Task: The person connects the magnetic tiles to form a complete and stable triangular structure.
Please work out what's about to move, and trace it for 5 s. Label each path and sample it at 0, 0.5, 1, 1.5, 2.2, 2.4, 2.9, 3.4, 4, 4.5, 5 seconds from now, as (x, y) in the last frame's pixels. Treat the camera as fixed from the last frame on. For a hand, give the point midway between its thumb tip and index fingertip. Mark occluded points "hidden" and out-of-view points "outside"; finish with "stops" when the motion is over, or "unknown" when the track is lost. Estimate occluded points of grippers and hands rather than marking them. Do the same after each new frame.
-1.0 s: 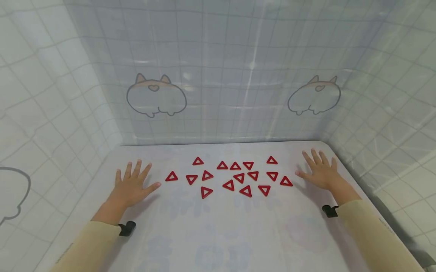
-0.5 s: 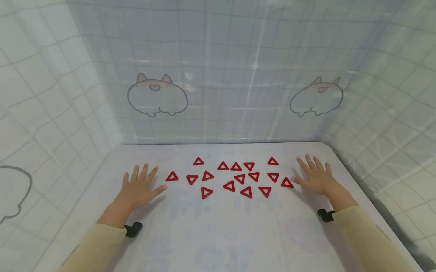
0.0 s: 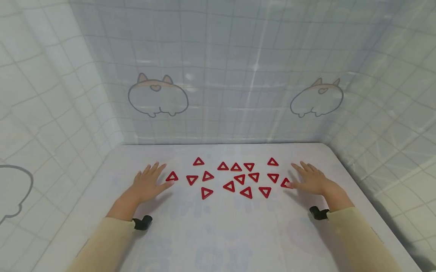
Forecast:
red and yellow triangular magnetic tile: (172, 177) (172, 177) (172, 177) (173, 177) (173, 180) (172, 181) (175, 186) (184, 195) (198, 200) (210, 202) (218, 204)
red and yellow triangular magnetic tile: (286, 184) (286, 184) (286, 184) (286, 183) (286, 185) (286, 185) (286, 186) (283, 190) (271, 193) (256, 197) (245, 204)
left hand: (162, 175) (164, 174) (166, 175) (167, 179) (165, 182) (165, 184) (169, 190) (179, 198) (193, 203) (204, 205) (213, 208)
right hand: (286, 175) (282, 181) (281, 185) (282, 185) (283, 187) (282, 187) (280, 188) (280, 190) (267, 194) (252, 198) (241, 204)

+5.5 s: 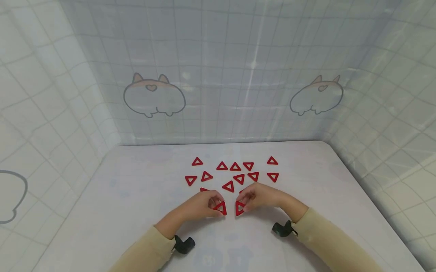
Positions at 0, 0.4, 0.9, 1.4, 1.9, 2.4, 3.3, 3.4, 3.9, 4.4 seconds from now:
left hand: (217, 211) (220, 212) (222, 213) (222, 213) (221, 214) (214, 202) (190, 161) (190, 160) (191, 163) (191, 168)

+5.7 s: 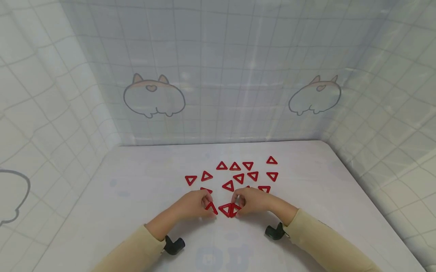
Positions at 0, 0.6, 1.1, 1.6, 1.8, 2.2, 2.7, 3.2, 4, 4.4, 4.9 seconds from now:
red and yellow triangular magnetic tile: (234, 210) (234, 209) (234, 209) (233, 209) (233, 208) (232, 205) (230, 207) (228, 207) (230, 210) (229, 212) (226, 212)
red and yellow triangular magnetic tile: (211, 208) (217, 213) (218, 211) (217, 210) (218, 208) (220, 206) (222, 206) (224, 207) (225, 209) stops
left hand: (207, 212) (213, 218) (214, 217) (210, 215) (212, 212) (214, 210) (216, 208) (219, 208) stops
right hand: (229, 212) (229, 212) (228, 212) (228, 212) (228, 212) (226, 209) (224, 207) (224, 207) (250, 173) (263, 162) (267, 159)

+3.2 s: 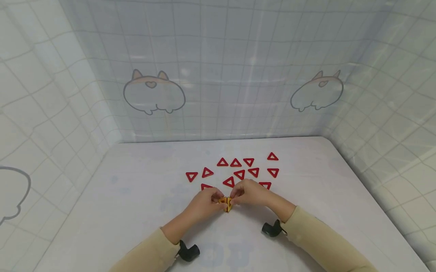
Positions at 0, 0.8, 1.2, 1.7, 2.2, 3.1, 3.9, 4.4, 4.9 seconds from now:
red and yellow triangular magnetic tile: (272, 157) (272, 157) (272, 157) (272, 157) (272, 156) (268, 165) (249, 192) (241, 200) (238, 201)
right hand: (224, 204) (251, 170) (264, 159) (268, 156) (267, 157) (262, 166) (242, 195) (233, 203) (230, 204)

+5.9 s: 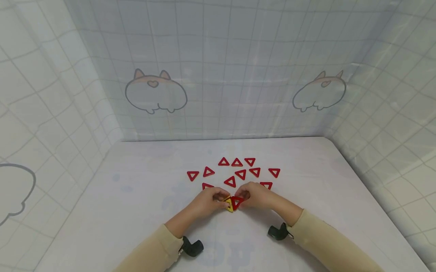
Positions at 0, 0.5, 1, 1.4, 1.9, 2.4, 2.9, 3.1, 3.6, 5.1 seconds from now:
red and yellow triangular magnetic tile: (228, 202) (228, 203) (228, 203) (228, 203) (228, 204) (227, 201) (207, 177) (197, 170) (182, 159) (175, 159)
red and yellow triangular magnetic tile: (230, 206) (229, 205) (229, 205) (229, 206) (229, 206) (228, 202) (207, 178) (197, 171) (183, 160) (175, 160)
red and yellow triangular magnetic tile: (228, 204) (228, 204) (228, 204) (227, 204) (227, 205) (226, 201) (206, 178) (197, 170) (182, 159) (175, 159)
red and yellow triangular magnetic tile: (236, 202) (233, 201) (231, 203) (230, 203) (230, 204) (229, 201) (208, 177) (199, 170) (184, 159) (177, 158)
left hand: (224, 202) (223, 203) (223, 203) (223, 203) (225, 202) (223, 198) (199, 174) (189, 165) (174, 154) (171, 161)
right hand: (231, 204) (227, 204) (226, 204) (225, 204) (229, 203) (242, 192) (262, 173) (266, 170) (268, 171) (267, 175)

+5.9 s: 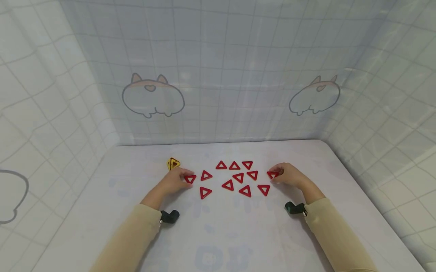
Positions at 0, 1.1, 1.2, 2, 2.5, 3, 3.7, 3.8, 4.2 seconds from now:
red and yellow triangular magnetic tile: (272, 175) (264, 180) (262, 181) (245, 197) (243, 204) (242, 207) (237, 206) stops
red and yellow triangular magnetic tile: (190, 178) (195, 185) (197, 186) (217, 200) (221, 204) (222, 207) (228, 206) stops
left hand: (186, 181) (192, 188) (194, 190) (215, 205) (220, 209) (219, 210) (223, 209) stops
right hand: (266, 178) (257, 183) (255, 185) (237, 203) (234, 210) (234, 210) (229, 209) stops

